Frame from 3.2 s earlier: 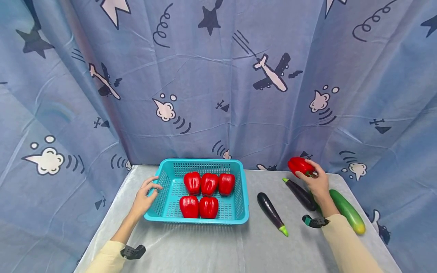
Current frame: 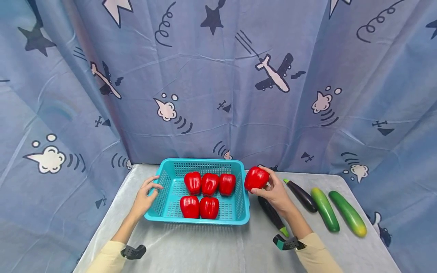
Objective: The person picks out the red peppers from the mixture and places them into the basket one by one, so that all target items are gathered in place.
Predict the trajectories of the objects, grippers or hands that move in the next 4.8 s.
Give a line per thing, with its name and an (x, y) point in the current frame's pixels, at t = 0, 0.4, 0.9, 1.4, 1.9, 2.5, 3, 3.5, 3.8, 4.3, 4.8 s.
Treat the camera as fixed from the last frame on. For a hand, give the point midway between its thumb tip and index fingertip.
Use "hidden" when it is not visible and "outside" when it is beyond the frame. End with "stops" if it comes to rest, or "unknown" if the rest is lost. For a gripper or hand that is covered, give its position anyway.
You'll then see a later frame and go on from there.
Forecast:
red bell pepper: (257, 179) (248, 181) (240, 186) (229, 195) (229, 200) (232, 202) (231, 203) (231, 205) stops
right hand: (263, 177) (255, 180) (245, 185) (236, 193) (236, 198) (239, 199) (239, 201) (239, 203) (238, 203) (239, 203) (242, 198)

